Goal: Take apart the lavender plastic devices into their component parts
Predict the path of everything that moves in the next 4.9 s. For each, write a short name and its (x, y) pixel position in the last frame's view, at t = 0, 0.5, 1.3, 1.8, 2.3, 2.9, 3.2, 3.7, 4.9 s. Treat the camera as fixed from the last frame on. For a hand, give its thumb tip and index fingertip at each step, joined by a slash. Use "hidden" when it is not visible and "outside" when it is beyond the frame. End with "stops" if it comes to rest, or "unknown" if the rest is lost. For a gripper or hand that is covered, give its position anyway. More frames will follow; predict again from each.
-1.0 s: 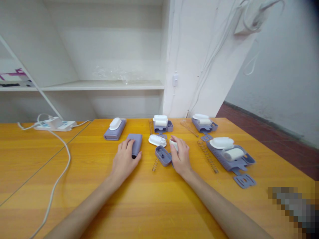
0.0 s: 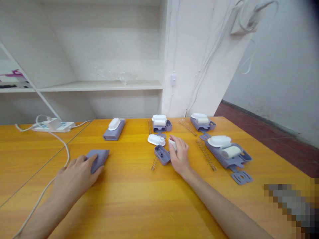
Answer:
lavender plastic housing: (95, 162) (91, 171) stops
white oval brush head: (157, 140) (157, 140) (157, 140) (157, 140) (159, 140) (125, 143) (97, 152) (95, 154) (93, 154)
white roller in clear cover: (173, 145) (173, 146) (174, 144) (174, 144) (174, 144) (174, 144) (175, 144) (172, 142) (125, 168)
metal coil spring: (155, 161) (155, 161) (144, 148) (144, 152) stops
left hand: (102, 164)/(98, 157) (155, 164)/(151, 150) (146, 154)/(146, 148) (151, 145)/(152, 136) (155, 142)/(157, 142) (119, 151)/(122, 146) (91, 158)/(94, 152) (105, 159)/(105, 148) (121, 174)/(125, 158)
right hand: (171, 144)/(169, 138) (170, 144)/(168, 139) (173, 143)/(170, 139) (176, 145)/(177, 135) (174, 147)/(177, 136) (175, 147)/(177, 136) (175, 147)/(178, 137) (171, 147)/(176, 135) (161, 169)/(159, 155)

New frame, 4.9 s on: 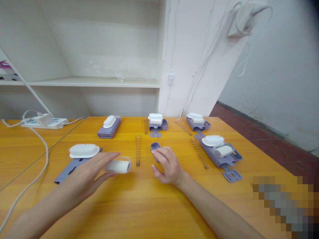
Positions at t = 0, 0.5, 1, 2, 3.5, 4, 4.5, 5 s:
white roller in clear cover: (118, 166) (97, 165) (72, 165) stops
lavender end cap: (157, 150) (157, 150) (158, 152) (147, 163) (55, 167) stops
lavender slotted plate: hidden hidden hidden (165, 157) hidden (158, 165) (159, 167) (118, 194)
right hand: (155, 167)/(152, 153) (158, 160)/(153, 149) (160, 151)/(158, 144) (160, 153)/(157, 146) (168, 146)/(167, 139) (155, 162)/(149, 154) (165, 150)/(160, 143) (164, 151)/(159, 144)

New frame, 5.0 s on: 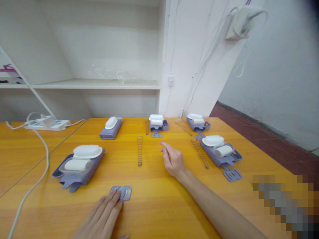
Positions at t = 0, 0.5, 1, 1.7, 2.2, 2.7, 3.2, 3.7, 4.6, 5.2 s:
lavender slotted plate: (121, 193) (95, 196) (65, 199) stops
metal coil spring: (140, 151) (140, 151) (140, 151) (137, 144) (112, 158) (108, 166) (104, 177) stops
lavender plastic housing: (111, 130) (111, 130) (111, 130) (111, 130) (111, 130) (111, 130) (111, 129) (120, 131) (155, 152) (152, 166)
white oval brush head: (111, 123) (111, 123) (111, 123) (111, 123) (111, 123) (111, 123) (111, 122) (117, 125) (154, 146) (153, 157)
metal coil spring: (147, 127) (147, 127) (147, 127) (147, 127) (147, 127) (147, 127) (147, 127) (147, 127) (144, 126) (138, 127)
right hand: (165, 150)/(160, 144) (164, 151)/(159, 144) (164, 151)/(159, 144) (163, 151)/(159, 144) (163, 151)/(158, 144) (163, 151)/(158, 144) (163, 151)/(158, 144) (163, 151)/(158, 144) (177, 143)/(171, 138) (162, 151)/(157, 146)

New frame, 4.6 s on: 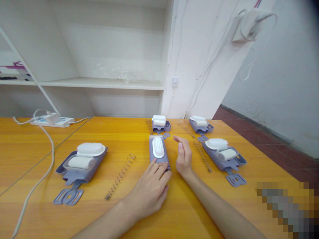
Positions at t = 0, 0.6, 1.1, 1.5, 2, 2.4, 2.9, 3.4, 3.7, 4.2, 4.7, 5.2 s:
metal coil spring: (120, 177) (120, 177) (99, 167) (112, 164) stops
lavender plastic housing: (159, 153) (156, 167) (156, 168) (155, 166) (156, 165) (156, 165) (156, 165) (156, 166) (156, 166) (157, 164) (159, 156) (159, 152)
white oval brush head: (158, 147) (157, 158) (158, 159) (158, 158) (159, 157) (159, 158) (159, 158) (159, 158) (159, 158) (160, 157) (161, 150) (160, 145)
left hand: (166, 186)/(173, 176) (140, 176)/(143, 162) (131, 155)/(130, 151) (144, 140)/(140, 135) (149, 138)/(149, 134) (148, 138)/(151, 133) (160, 145)/(164, 138) (158, 142)/(155, 137) (156, 140)/(155, 135) (138, 134)/(139, 132) (147, 138)/(149, 138) (155, 161)/(154, 143)
right hand: (181, 145)/(175, 139) (166, 152)/(161, 147) (159, 158)/(158, 146) (158, 157)/(161, 145) (159, 156)/(162, 147) (159, 156)/(162, 147) (160, 156)/(161, 147) (160, 156)/(162, 147) (160, 156)/(162, 147) (160, 156)/(162, 147) (163, 148)/(167, 144) (163, 153)/(165, 141)

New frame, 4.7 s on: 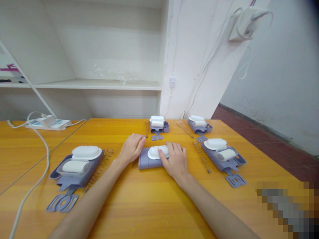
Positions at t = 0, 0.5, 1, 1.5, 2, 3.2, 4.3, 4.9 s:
lavender plastic housing: (157, 158) (156, 154) (154, 154) (152, 156) (146, 145) (149, 152) (148, 149) (147, 147)
white oval brush head: (159, 152) (157, 147) (154, 148) (152, 149) (145, 139) (149, 148) (148, 147) (147, 143)
white roller in clear cover: hidden hidden (169, 154) (169, 155) (161, 139) (167, 150) (171, 153) (168, 155)
left hand: (144, 140)/(146, 140) (152, 163)/(152, 145) (151, 162)/(149, 144) (150, 163)/(147, 148) (146, 152)/(140, 139) (146, 161)/(143, 141) (145, 160)/(141, 140) (145, 156)/(140, 138)
right hand: (161, 150)/(165, 145) (160, 154)/(162, 142) (160, 162)/(162, 142) (159, 166)/(162, 141) (167, 149)/(172, 138) (159, 162)/(165, 141) (171, 145)/(174, 141) (167, 148)/(166, 145)

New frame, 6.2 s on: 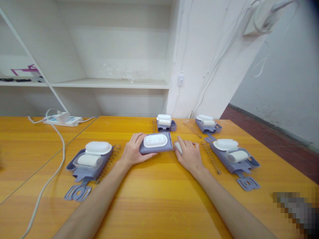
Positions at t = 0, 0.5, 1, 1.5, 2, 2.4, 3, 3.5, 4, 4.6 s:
lavender plastic housing: (156, 144) (157, 150) (159, 152) (158, 152) (154, 151) (152, 151) (157, 148) (159, 149) (160, 150) (168, 150)
white oval brush head: (156, 140) (158, 145) (160, 147) (158, 152) (158, 152) (157, 152) (157, 148) (157, 147) (148, 142) (140, 144)
white roller in clear cover: (178, 148) (187, 146) (187, 146) (187, 146) (187, 146) (187, 146) (187, 146) (187, 146) (187, 146) hidden
left hand: (154, 153)/(149, 136) (155, 158)/(152, 139) (157, 160)/(154, 141) (163, 159)/(159, 138) (167, 157)/(162, 143) (165, 154)/(165, 146) (164, 152)/(154, 137) (164, 151)/(155, 138) (155, 142)/(146, 134) (147, 139)/(144, 141)
right hand: (177, 147)/(177, 138) (165, 160)/(171, 137) (164, 161)/(168, 136) (164, 161)/(165, 141) (165, 161)/(164, 142) (163, 161)/(161, 142) (163, 159)/(163, 140) (161, 159)/(165, 138) (163, 158)/(167, 138) (173, 155)/(179, 139)

